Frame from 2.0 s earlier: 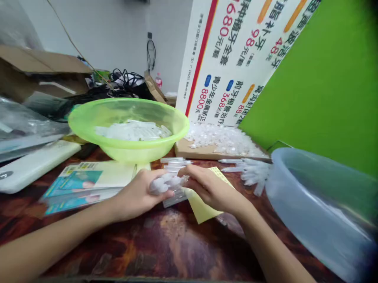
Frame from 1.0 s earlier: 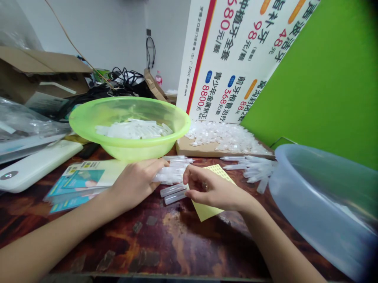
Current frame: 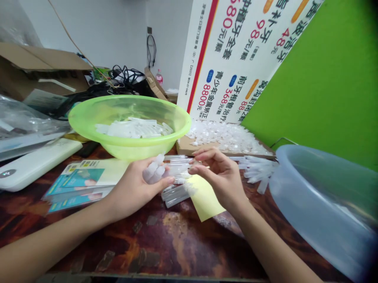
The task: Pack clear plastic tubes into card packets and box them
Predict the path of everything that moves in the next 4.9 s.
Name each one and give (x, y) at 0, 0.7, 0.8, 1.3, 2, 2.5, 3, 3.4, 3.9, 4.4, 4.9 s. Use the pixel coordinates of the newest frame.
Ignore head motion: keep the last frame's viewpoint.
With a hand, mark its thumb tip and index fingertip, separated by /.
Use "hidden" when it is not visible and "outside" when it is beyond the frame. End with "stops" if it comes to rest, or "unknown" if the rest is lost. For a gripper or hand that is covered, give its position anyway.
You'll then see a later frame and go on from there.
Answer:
bunch of clear plastic tubes: (156, 170) (158, 169) (159, 170) (163, 177) (169, 179) (167, 182) (169, 182) (171, 182) (170, 182) (169, 182) (152, 166)
left hand: (176, 176)/(169, 174) (173, 174)/(166, 172) (172, 175)/(168, 172) (173, 180)/(168, 180) (175, 183)/(168, 186) (172, 184)/(173, 185) unknown
right hand: (190, 167)/(198, 163) (186, 169)/(186, 164) (186, 170)/(187, 168) (185, 170)/(194, 180) (183, 171)/(191, 185) (188, 171)/(194, 186) (195, 142)/(197, 140) (198, 138)/(199, 135) (191, 140)/(193, 138) (207, 137)/(208, 141) (195, 162)/(195, 161)

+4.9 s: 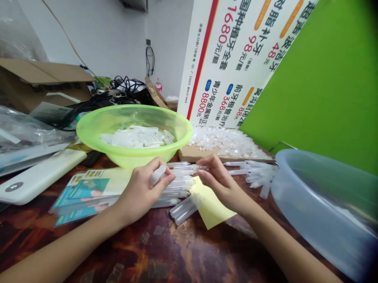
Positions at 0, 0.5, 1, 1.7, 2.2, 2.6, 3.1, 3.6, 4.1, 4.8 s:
bunch of clear plastic tubes: (157, 175) (154, 174) (157, 178) (156, 178) (155, 182) (157, 179) (162, 188) (169, 185) stops
left hand: (174, 173)/(168, 177) (174, 173)/(166, 178) (175, 177)/(168, 181) (176, 178)/(165, 182) (179, 180)/(168, 180) (180, 178)/(176, 181) (171, 177)/(177, 171) (151, 185)/(178, 175) (170, 182)/(167, 181) (178, 182)/(178, 179)
right hand: (199, 170)/(199, 168) (197, 175)/(196, 173) (190, 178)/(194, 183) (188, 184)/(194, 177) (185, 186)/(188, 177) (184, 187)/(189, 183) (200, 167)/(202, 177) (199, 164)/(208, 169) (205, 159)/(202, 158) (190, 182)/(187, 177)

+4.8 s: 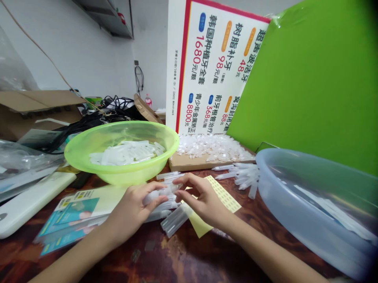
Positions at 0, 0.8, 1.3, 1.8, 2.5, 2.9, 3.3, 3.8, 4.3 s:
bunch of clear plastic tubes: (158, 196) (161, 201) (163, 200) (166, 208) (160, 193) (151, 185) (160, 190) (164, 199) (164, 199)
left hand: (166, 193)/(167, 190) (161, 199)/(167, 191) (162, 199)/(169, 192) (168, 203)/(175, 201) (165, 190)/(170, 185) (156, 184)/(151, 181) (167, 191)/(164, 188) (171, 202)/(167, 194) (173, 203)/(166, 201)
right hand: (176, 192)/(173, 187) (170, 198)/(179, 196) (175, 196)/(178, 197) (171, 191)/(181, 207) (202, 156)/(203, 154) (192, 156)/(193, 161) (182, 181)/(181, 181) (177, 188)/(184, 205) (179, 195)/(178, 196)

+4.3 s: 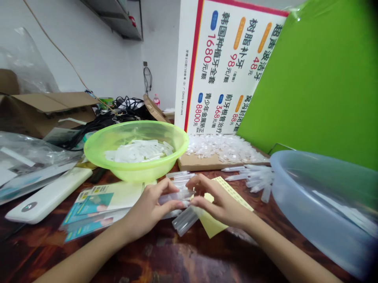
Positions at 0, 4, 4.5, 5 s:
bunch of clear plastic tubes: (175, 197) (163, 198) (185, 185) (201, 163)
right hand: (190, 193)/(189, 195) (175, 203)/(169, 214) (191, 196)/(191, 187) (208, 166)/(204, 164)

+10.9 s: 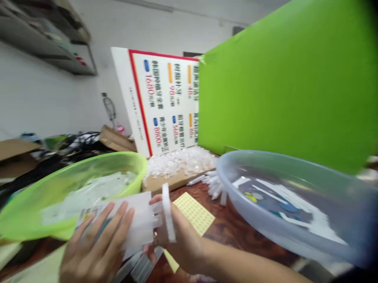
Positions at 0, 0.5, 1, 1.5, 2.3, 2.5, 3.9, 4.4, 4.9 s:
teal and white card packet: (115, 226) (84, 231) (103, 233) (92, 241) (105, 266) (111, 265) (139, 234) outside outside
left hand: (118, 234)/(130, 214) (95, 234)/(105, 206) (111, 239)/(127, 213) unknown
right hand: (161, 197)/(147, 208) (152, 218)/(144, 210) (141, 221)/(143, 216) (132, 239)/(136, 226) (121, 260)/(136, 260) (122, 263)/(136, 267) (136, 245)/(137, 244) unknown

